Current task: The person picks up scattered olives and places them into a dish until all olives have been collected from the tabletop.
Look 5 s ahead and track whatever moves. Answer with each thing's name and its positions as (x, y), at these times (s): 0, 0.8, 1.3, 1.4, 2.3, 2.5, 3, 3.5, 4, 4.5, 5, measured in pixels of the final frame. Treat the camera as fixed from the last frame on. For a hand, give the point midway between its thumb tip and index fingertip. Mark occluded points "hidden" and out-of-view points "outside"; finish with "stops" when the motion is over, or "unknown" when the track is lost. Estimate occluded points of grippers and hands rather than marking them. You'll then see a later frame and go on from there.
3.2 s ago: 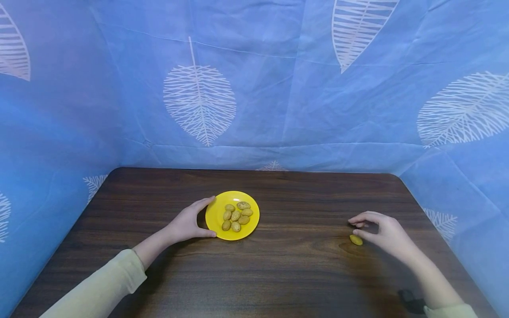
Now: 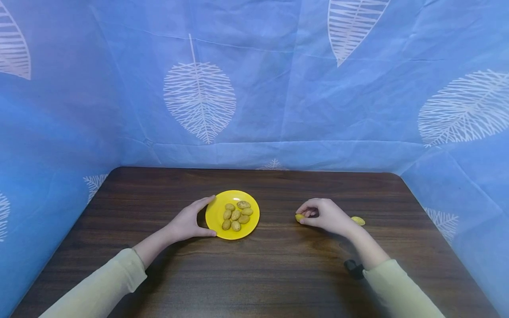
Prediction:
yellow-green olive: (300, 217) (268, 216) (245, 216) (241, 216) (220, 212) (218, 214) stops
right hand: (305, 218) (272, 217) (250, 217) (245, 216) (224, 213) (221, 215) (220, 217) (221, 217) (232, 210) (253, 207) (277, 203)

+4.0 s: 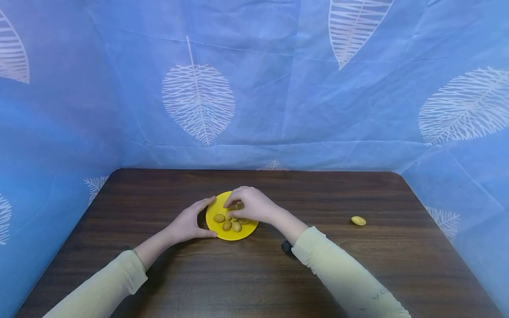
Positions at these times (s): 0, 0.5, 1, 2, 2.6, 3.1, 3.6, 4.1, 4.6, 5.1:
yellow-green olive: (359, 221) (359, 221) (359, 221) (359, 221) (359, 221) (359, 221) (358, 220) (358, 219) (351, 216) (333, 211)
right hand: (233, 212) (253, 208) (277, 204) (332, 200) (354, 210) (359, 217) (362, 220) (362, 220) (354, 216) (338, 212)

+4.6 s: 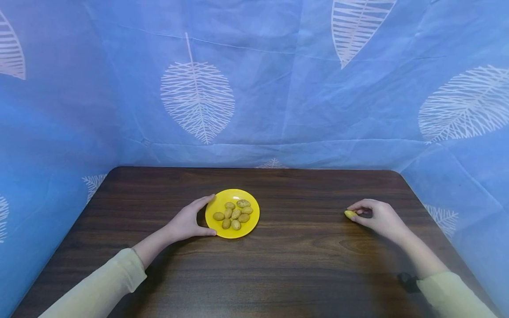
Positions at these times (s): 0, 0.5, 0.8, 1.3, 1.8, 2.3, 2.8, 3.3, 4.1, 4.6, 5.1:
yellow-green olive: (351, 215) (333, 209) (319, 207) (299, 205) (281, 201) (263, 200) (247, 195) (235, 195) (234, 199) stops
right hand: (354, 215) (338, 211) (324, 208) (304, 205) (286, 202) (267, 200) (251, 195) (239, 196) (237, 199) (242, 197) (255, 196)

